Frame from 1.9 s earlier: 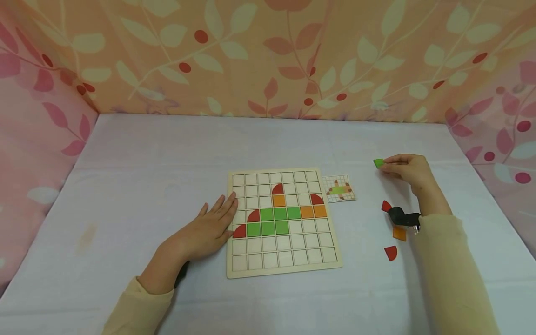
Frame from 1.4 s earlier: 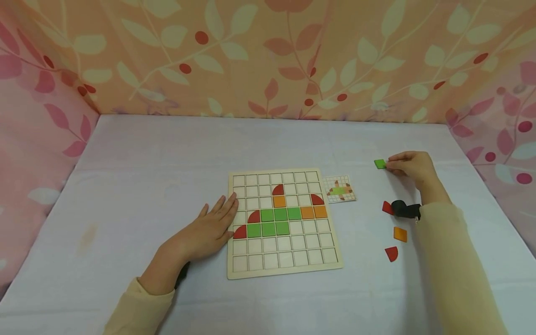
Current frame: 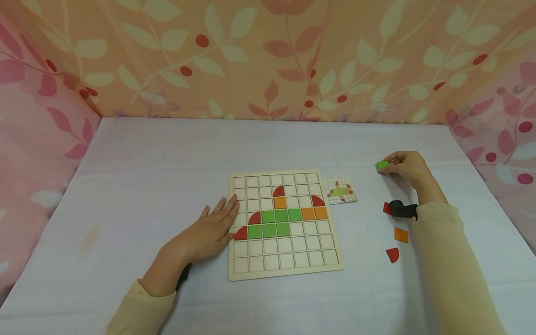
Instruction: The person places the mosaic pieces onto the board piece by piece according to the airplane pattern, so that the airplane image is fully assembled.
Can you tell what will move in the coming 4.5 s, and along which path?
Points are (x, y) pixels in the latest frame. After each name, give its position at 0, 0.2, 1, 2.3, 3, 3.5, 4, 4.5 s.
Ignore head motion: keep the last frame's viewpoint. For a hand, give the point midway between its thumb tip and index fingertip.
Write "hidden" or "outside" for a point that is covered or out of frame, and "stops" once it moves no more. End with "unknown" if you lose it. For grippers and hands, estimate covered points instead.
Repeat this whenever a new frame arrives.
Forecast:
green square tile: (382, 166) (382, 166) (369, 165) (299, 215) (298, 227) stops
right hand: (382, 165) (382, 166) (372, 163) (305, 216) (300, 226) (299, 227) (300, 226) (309, 224)

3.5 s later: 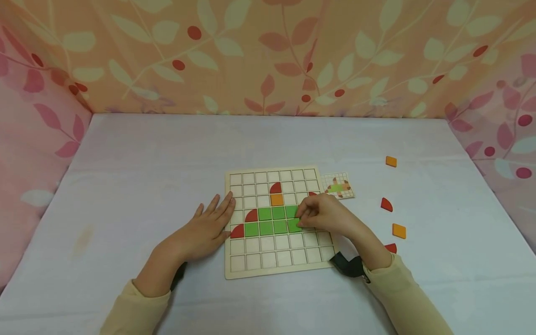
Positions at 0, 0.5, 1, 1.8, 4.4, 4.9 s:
orange square tile: (399, 231) (399, 231) (399, 231) (399, 231) (334, 220) (312, 223)
right hand: (297, 224) (298, 224) (306, 221) (380, 220) (335, 219) (316, 222)

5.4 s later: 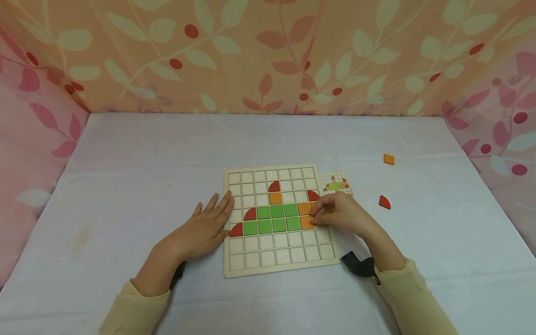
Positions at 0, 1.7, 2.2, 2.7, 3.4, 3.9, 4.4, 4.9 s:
red quarter-circle tile: (384, 202) (384, 202) (384, 200) (383, 201) (359, 207) (340, 214) (326, 218) (321, 220)
right hand: (312, 221) (388, 198) (384, 200) (383, 202) (359, 204) (341, 213) (327, 216) (322, 218)

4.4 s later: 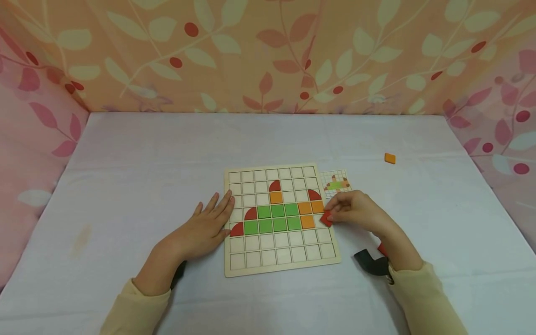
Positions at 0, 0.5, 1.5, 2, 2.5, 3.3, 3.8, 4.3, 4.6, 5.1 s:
red quarter-circle tile: (382, 249) (382, 249) (382, 249) (382, 249) (382, 249) (375, 242) (368, 236) stops
right hand: (327, 216) (323, 217) (324, 218) (324, 224) (366, 228) (379, 241) (374, 214) (389, 172) (395, 162) (393, 160)

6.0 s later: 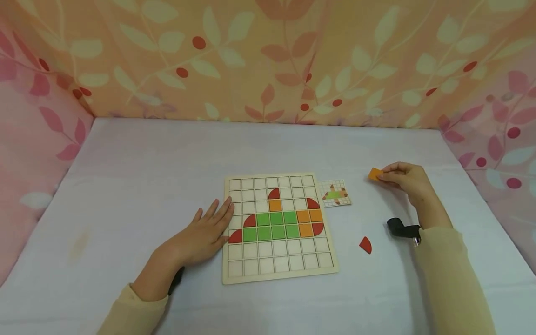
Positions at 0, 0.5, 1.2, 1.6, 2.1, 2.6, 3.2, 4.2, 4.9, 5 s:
orange square tile: (375, 174) (357, 185) (303, 229) (284, 246) stops
right hand: (379, 175) (362, 186) (307, 228) (288, 244) (284, 246) (282, 247) (290, 246) (366, 240) (364, 247) (365, 247)

